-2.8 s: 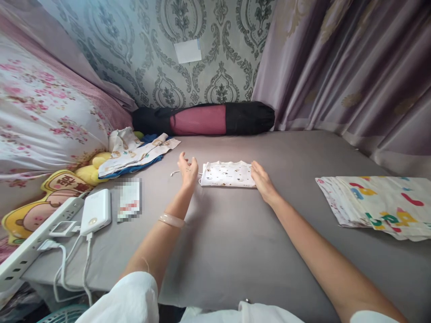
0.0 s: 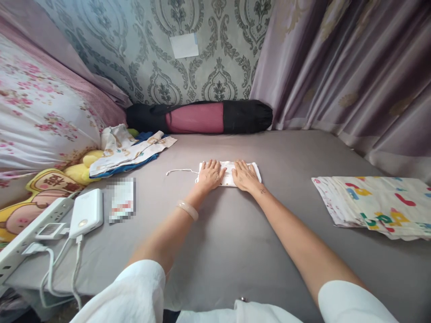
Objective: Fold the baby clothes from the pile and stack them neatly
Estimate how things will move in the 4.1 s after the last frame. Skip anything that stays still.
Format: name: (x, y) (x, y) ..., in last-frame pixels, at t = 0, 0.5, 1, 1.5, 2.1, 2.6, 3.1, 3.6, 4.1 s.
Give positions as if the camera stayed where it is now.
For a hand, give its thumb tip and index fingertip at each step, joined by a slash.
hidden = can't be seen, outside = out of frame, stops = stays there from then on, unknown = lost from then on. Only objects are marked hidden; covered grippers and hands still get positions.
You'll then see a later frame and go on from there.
white patterned baby garment: (229, 173) (229, 173) (232, 175) (230, 171) (233, 187) stops
left hand: (225, 170)/(221, 164) (220, 168)/(215, 162) (210, 165)/(211, 163) (206, 162)/(208, 159) (202, 190)/(210, 191) (223, 184)/(226, 175) (228, 184)/(225, 174) (224, 184)/(219, 173) (217, 185)/(212, 173)
right hand: (234, 171)/(234, 164) (240, 170)/(244, 162) (248, 166)/(246, 162) (256, 165)/(252, 161) (269, 196)/(257, 195) (237, 186)/(231, 175) (232, 185)/(231, 174) (238, 185)/(239, 174) (245, 186)/(249, 175)

